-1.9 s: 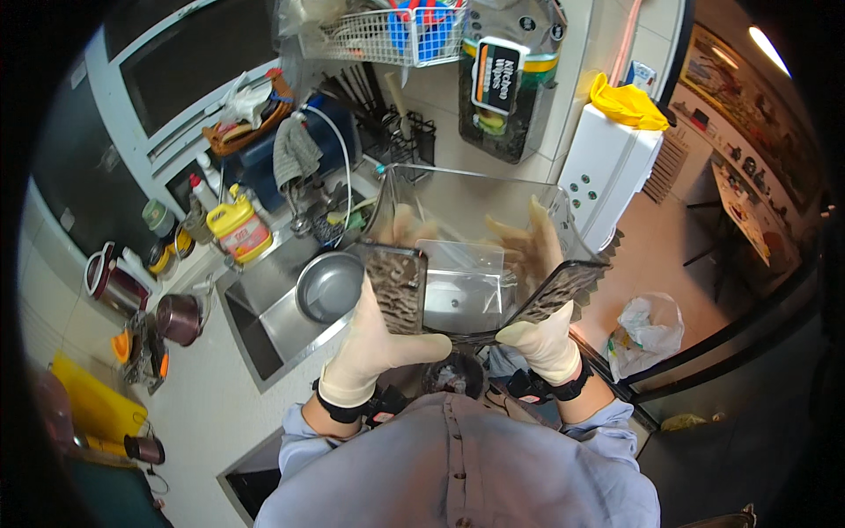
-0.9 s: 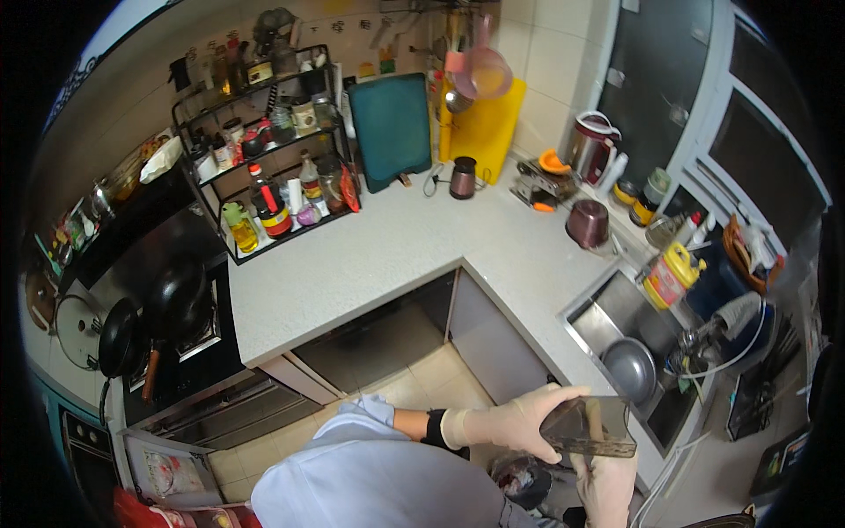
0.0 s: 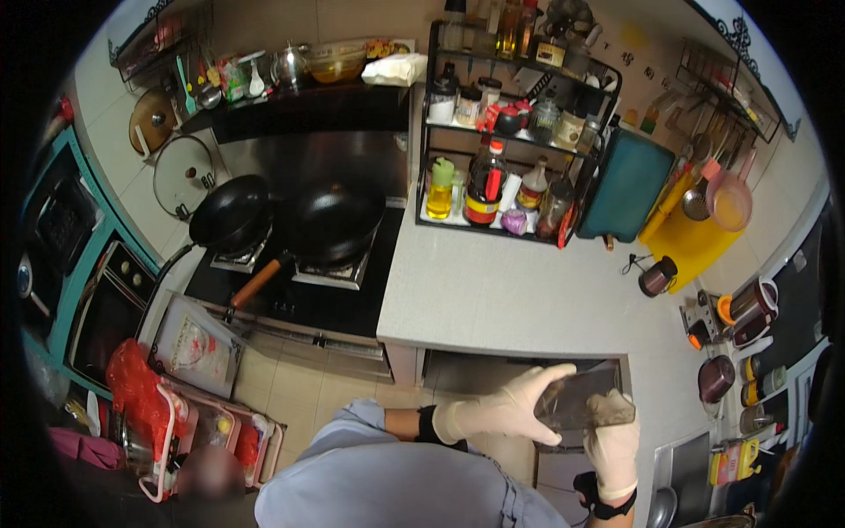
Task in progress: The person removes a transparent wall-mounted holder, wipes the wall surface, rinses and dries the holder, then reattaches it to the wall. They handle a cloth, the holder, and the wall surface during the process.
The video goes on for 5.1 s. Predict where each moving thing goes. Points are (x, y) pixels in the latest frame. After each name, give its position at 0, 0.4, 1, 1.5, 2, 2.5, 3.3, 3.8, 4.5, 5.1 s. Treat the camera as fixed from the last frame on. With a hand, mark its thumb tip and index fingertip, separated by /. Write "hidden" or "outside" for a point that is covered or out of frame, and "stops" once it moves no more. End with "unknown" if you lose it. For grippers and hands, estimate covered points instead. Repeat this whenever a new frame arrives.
smoky transparent plastic holder: (581, 399) (585, 434) (587, 469) (600, 486) (601, 491) (595, 487) (602, 498) (604, 486) (642, 428) (661, 402)
left hand: (554, 441)/(572, 369) (554, 467)/(572, 395) (552, 496)/(599, 450) (572, 495)/(612, 470) (581, 495)/(612, 476) (576, 485)/(600, 464) (578, 500)/(606, 472) (604, 495)/(618, 479) (620, 429)/(633, 425) (647, 424)/(651, 392)
right hand: (595, 422)/(592, 404) (649, 444)/(661, 443) (599, 476)/(616, 463) (605, 495)/(614, 486) (613, 504)/(619, 494) (612, 512)/(615, 499) (634, 518)/(621, 515) (632, 507)/(635, 498) outside outside

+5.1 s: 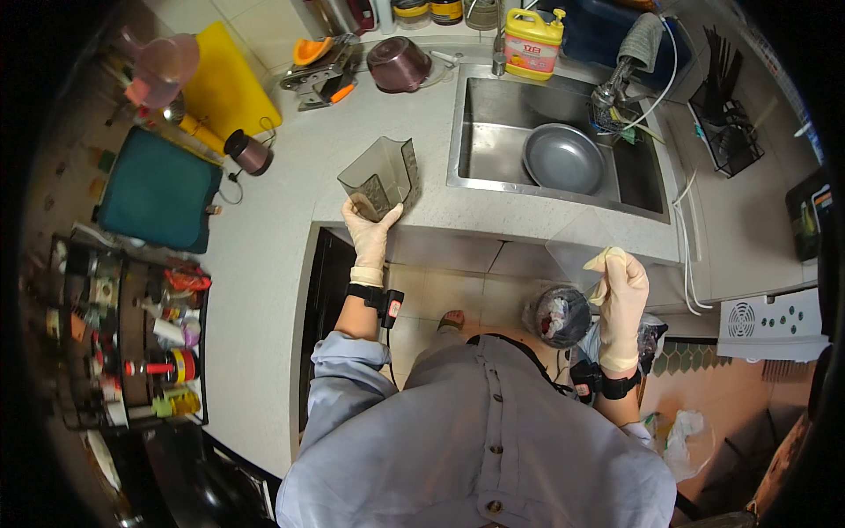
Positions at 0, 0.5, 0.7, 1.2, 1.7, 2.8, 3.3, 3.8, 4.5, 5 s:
smoky transparent plastic holder: (379, 178) (397, 173) stops
clear adhesive pad: (584, 251) (546, 242) (544, 241) (563, 258) (617, 289) hidden hidden hidden hidden (622, 300)
left hand: (399, 207)/(360, 194) (409, 201)/(372, 183) (410, 206)/(370, 184) (497, 234)/(508, 196) (640, 290)/(630, 222) (638, 348)/(646, 350) (656, 323)/(667, 318) (633, 379)/(650, 381) (634, 368)/(643, 370) (634, 213)/(681, 235)
right hand: (609, 256)/(600, 254) (583, 234)/(572, 238) (580, 237)/(568, 241) (605, 265)/(592, 268) (613, 305)/(632, 295) (705, 294)/(728, 256) (701, 269)/(712, 241) (726, 345)/(748, 263) (752, 362)/(736, 261) (696, 309)/(701, 271)

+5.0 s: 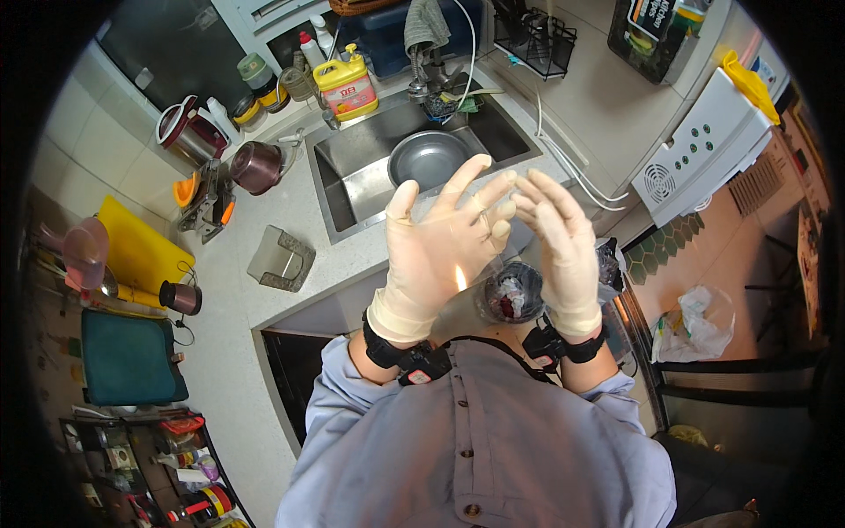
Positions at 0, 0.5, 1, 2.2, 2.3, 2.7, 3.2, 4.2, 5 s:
clear adhesive pad: (456, 248) (450, 236) (409, 237) (456, 228) (456, 241) (480, 246) stops
left hand: (404, 178)/(483, 159) (377, 179)/(443, 152) (350, 183)/(392, 154) (485, 232)/(448, 175) (491, 245)/(448, 175) (518, 284)/(451, 169) (522, 286)/(451, 170) (527, 287)/(455, 174) (508, 281)/(474, 167)
right hand: (543, 206)/(535, 172) (487, 254)/(514, 201) (427, 271)/(444, 277) (478, 261)/(467, 242) (477, 273)/(464, 253) (519, 209)/(499, 242) (522, 204)/(502, 242) (532, 199)/(505, 236) (493, 224)/(488, 261)

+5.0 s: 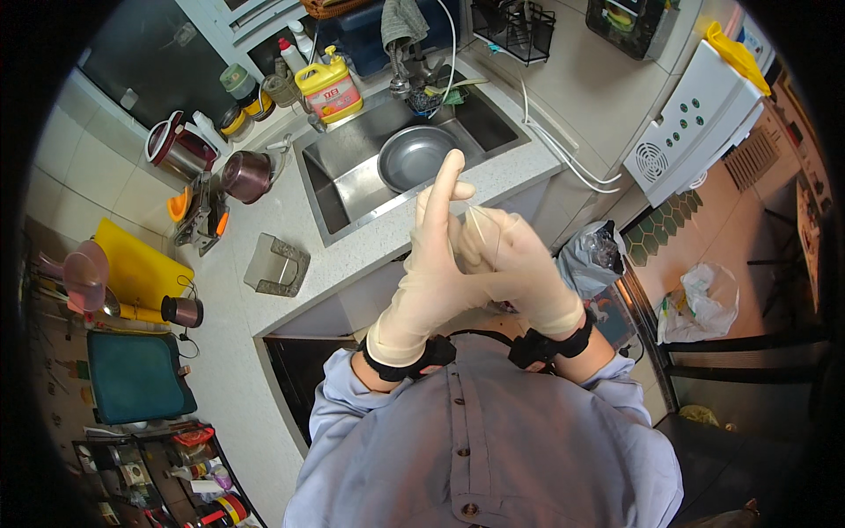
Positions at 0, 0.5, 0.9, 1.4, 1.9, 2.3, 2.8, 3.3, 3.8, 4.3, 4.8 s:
clear adhesive pad: (469, 238) (440, 235) (429, 228) (417, 232) (424, 231) (409, 226) (381, 246) (379, 288) (392, 274) (370, 258) (313, 289)
clear backing film: hidden (464, 243) (469, 242) (484, 239) (484, 242) (493, 246) (539, 254) (520, 281) (507, 266) hidden hidden
left hand: (497, 272)/(452, 159) (438, 239)/(446, 161) (400, 217)/(446, 167) (375, 200)/(430, 162) (381, 196)/(435, 174) (365, 195)/(411, 170) (322, 227)/(375, 196) (350, 279)/(362, 261) (371, 271)/(382, 254) (338, 284)/(352, 218) (272, 339)/(301, 247)
right hand: (474, 215)/(472, 253) (488, 215)/(490, 254) (510, 210)/(506, 252) (535, 199)/(534, 248) (514, 214)/(512, 248) (535, 213)/(531, 247) (556, 242)/(555, 261) (532, 273)/(535, 285) (517, 267)/(518, 282) (405, 242)/(387, 288) (345, 265)/(312, 303)

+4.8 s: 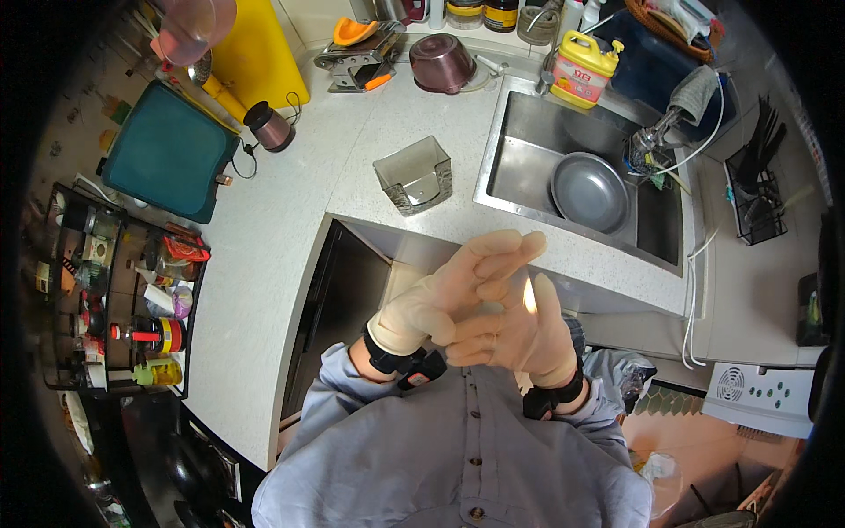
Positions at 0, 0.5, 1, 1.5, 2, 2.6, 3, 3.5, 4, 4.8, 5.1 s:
smoky transparent plastic holder: (415, 176) (415, 176) (416, 175) (460, 177) (562, 243) (574, 267) (574, 268) (571, 266) (570, 266) (570, 269) (583, 267)
clear adhesive pad: (499, 288) (499, 287) (618, 270) (628, 296) hidden hidden hidden hidden hidden hidden hidden
left hand: (441, 331)/(519, 231) (449, 253)/(498, 188) (454, 177)/(445, 168) (415, 162)/(425, 175) (468, 179)/(470, 226) (493, 198)/(486, 247) (494, 200)/(485, 247) (491, 200)/(482, 247) (493, 200)/(483, 249) (496, 189)/(501, 239) (519, 202)/(513, 247)
right hand: (532, 281)/(476, 291) (557, 274)/(492, 277) (653, 291)/(608, 263) (659, 312)/(634, 278) (575, 328)/(663, 296) (566, 330)/(650, 297) (562, 333)/(646, 300) (560, 332)/(637, 303) (560, 334)/(634, 305) (524, 375)/(641, 281) (537, 371)/(653, 260)

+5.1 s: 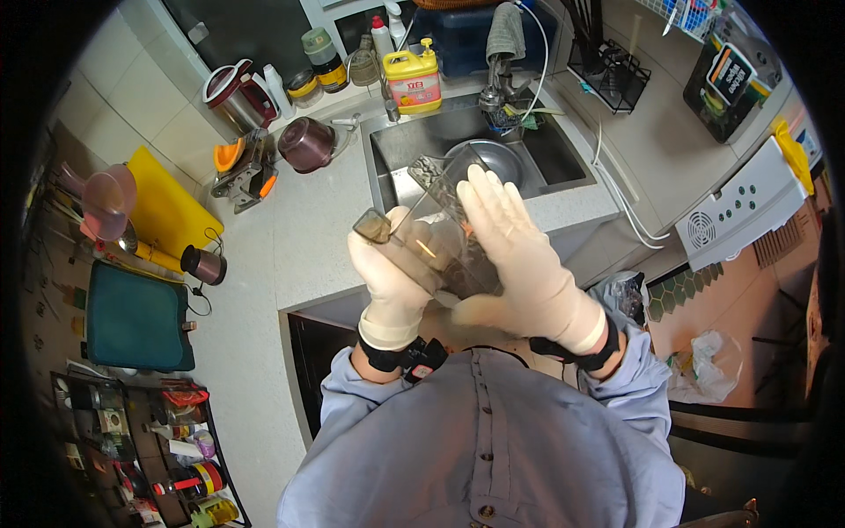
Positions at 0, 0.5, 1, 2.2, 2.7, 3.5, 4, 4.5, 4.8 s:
smoky transparent plastic holder: (441, 227) (452, 227) (452, 221) (447, 215) (442, 212) (458, 226) (461, 247) (488, 252) (523, 221)
left hand: (371, 214)/(384, 247) (361, 199)/(379, 239) (355, 202)/(372, 240) (348, 201)/(371, 229) (345, 195)/(364, 233) (368, 201)/(393, 238) (388, 204)/(411, 231) (394, 173)/(425, 166) (510, 263)/(477, 210)
right hand: (450, 321)/(467, 182) (460, 335)/(467, 200) (516, 274)/(526, 150) (488, 293)/(493, 186) (485, 300)/(497, 202) (490, 258)/(496, 170) (581, 181)/(536, 164) (581, 216)/(518, 221) (570, 257)/(545, 211)

